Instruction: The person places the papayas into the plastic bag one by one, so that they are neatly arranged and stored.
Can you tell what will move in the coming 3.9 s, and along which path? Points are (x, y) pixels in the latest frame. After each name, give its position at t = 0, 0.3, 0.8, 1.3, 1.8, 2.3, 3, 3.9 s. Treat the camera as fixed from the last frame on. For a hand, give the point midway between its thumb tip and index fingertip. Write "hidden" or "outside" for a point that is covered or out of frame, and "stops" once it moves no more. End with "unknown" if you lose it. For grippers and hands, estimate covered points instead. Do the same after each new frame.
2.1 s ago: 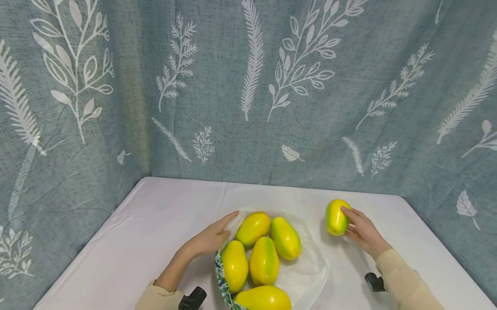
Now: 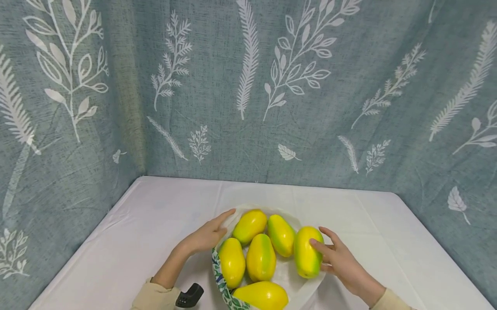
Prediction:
yellow-green papaya: (308, 252) (307, 257) (304, 262) (302, 267) (299, 269) (297, 269) stops
right hand: (302, 231) (300, 236) (299, 241) (298, 248) (295, 249) stops

